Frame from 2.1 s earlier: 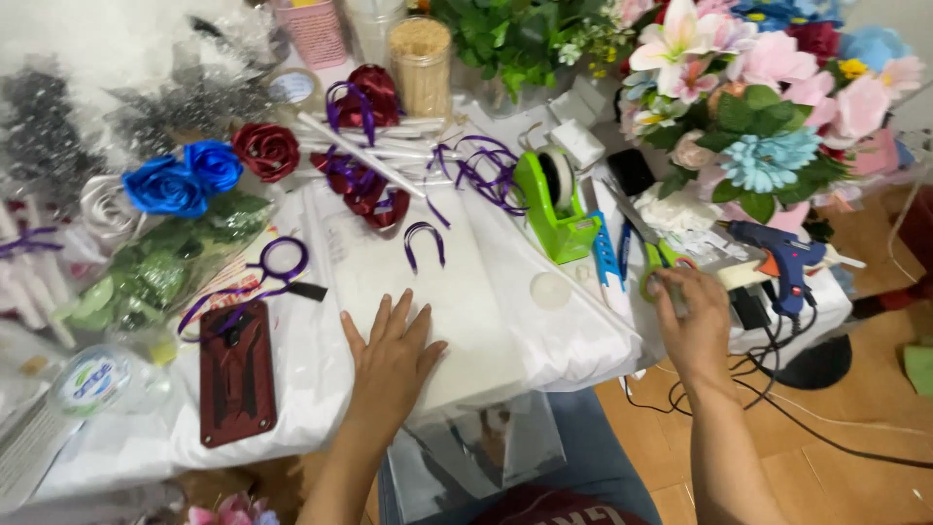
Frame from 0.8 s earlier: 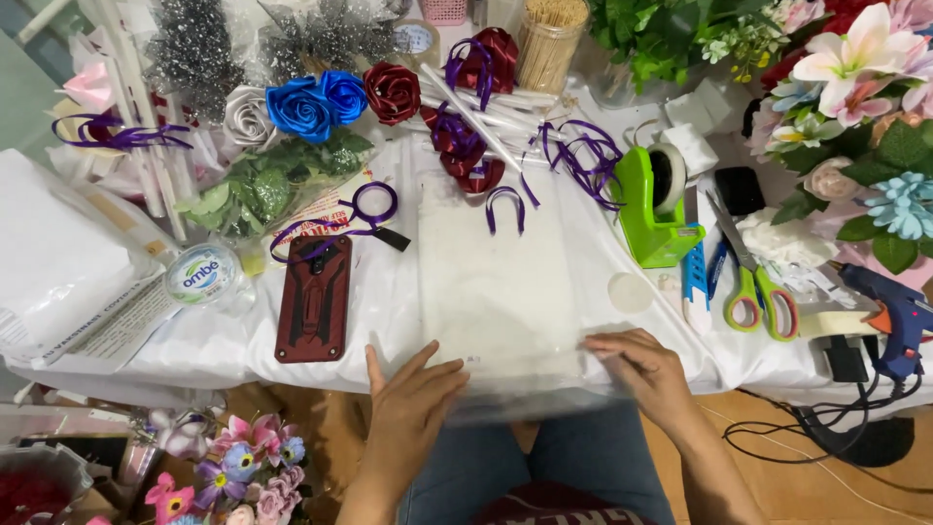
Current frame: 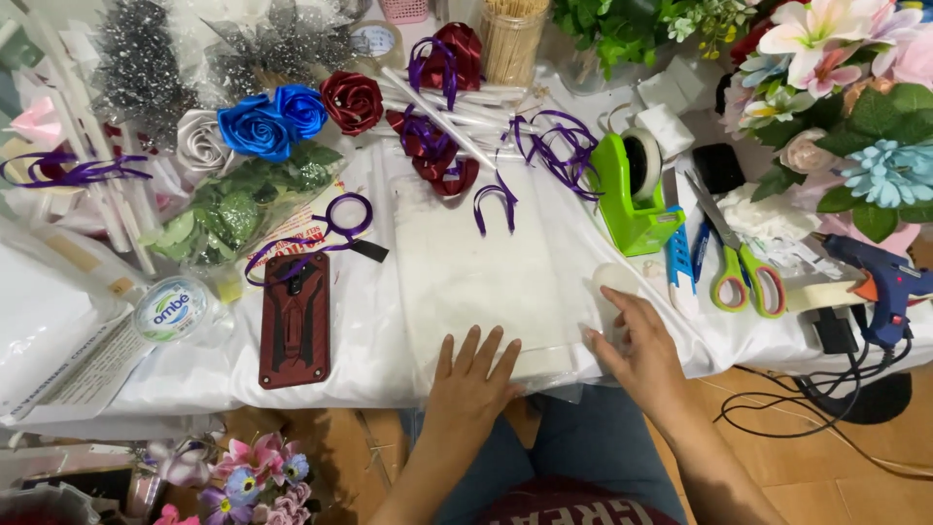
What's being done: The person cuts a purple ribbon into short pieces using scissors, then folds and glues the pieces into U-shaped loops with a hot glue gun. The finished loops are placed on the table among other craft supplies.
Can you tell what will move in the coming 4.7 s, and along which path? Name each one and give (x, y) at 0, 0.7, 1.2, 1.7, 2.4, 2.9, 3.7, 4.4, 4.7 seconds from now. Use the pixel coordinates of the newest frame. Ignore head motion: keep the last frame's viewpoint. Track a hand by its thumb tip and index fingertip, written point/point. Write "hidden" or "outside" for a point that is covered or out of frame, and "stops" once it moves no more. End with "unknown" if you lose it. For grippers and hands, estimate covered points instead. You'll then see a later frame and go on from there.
left hand: (518, 383)/(517, 345) (478, 345)/(498, 348) (470, 358)/(496, 337) (464, 354)/(484, 340) (470, 343)/(476, 341) (448, 353)/(472, 342) (464, 337)/(463, 329) (460, 334)/(465, 336) (453, 344)/(466, 340)
right hand: (592, 336)/(604, 289) (563, 342)/(564, 337) (563, 344)/(564, 335) (558, 334)/(556, 333) (563, 328)/(564, 325) (564, 335)/(559, 334) (565, 323)/(568, 319) stops

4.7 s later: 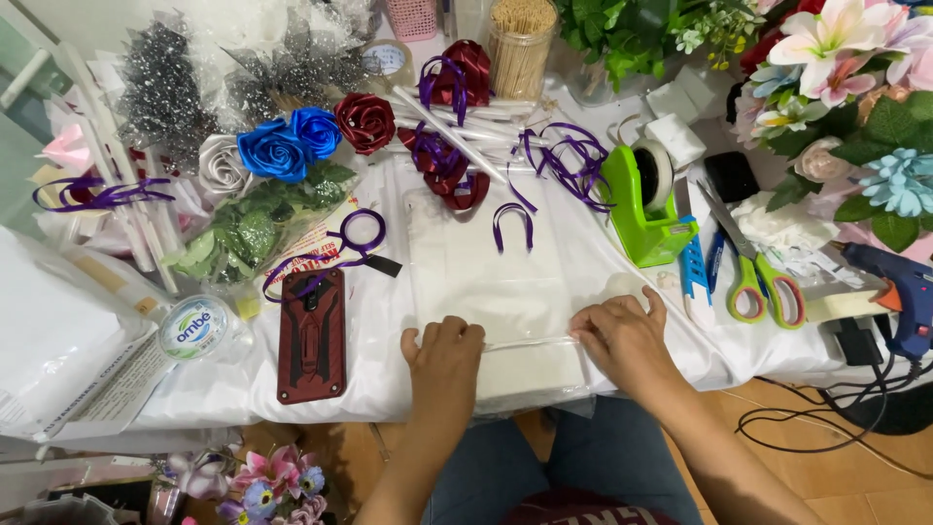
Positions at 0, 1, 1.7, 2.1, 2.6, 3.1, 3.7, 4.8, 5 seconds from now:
left hand: (463, 358)/(477, 355) (461, 360)/(481, 356) (456, 366)/(481, 368) (472, 358)/(491, 350) (484, 352)/(500, 339) (527, 349)/(518, 324) (519, 341)/(516, 314) (515, 342)/(510, 313) (517, 347)/(510, 319)
right hand: (576, 334)/(576, 333) (566, 333)/(564, 337) (556, 347)/(558, 347) (561, 342)/(553, 337) (550, 338)/(546, 334) (546, 343)/(542, 325) (553, 324)/(541, 309) (540, 334)/(533, 319) (539, 330)/(532, 314)

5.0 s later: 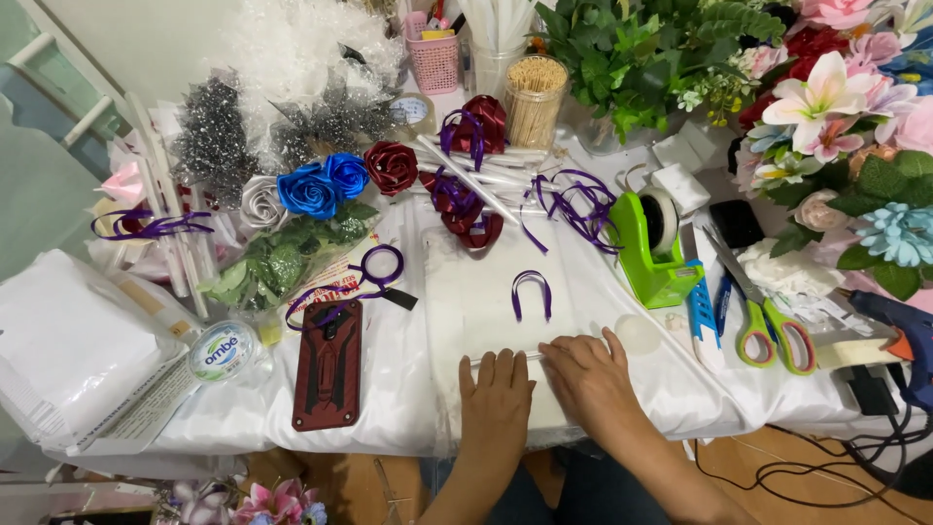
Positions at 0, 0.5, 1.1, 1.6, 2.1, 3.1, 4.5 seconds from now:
clear plastic sheet: (531, 354) (528, 342) (531, 331) (531, 324) (519, 339) (586, 350) (498, 327)
left hand: (528, 382)/(522, 354) (527, 367)/(516, 331) (523, 359)/(514, 329) (524, 346)/(509, 319) (524, 353)/(505, 328) (595, 358)/(584, 333) (463, 325)/(462, 313)
right hand: (549, 365)/(542, 349) (549, 359)/(539, 336) (554, 340)/(549, 322) (558, 332)/(555, 321) (559, 359)/(555, 351) (589, 367)/(578, 313) (589, 354)/(590, 305)

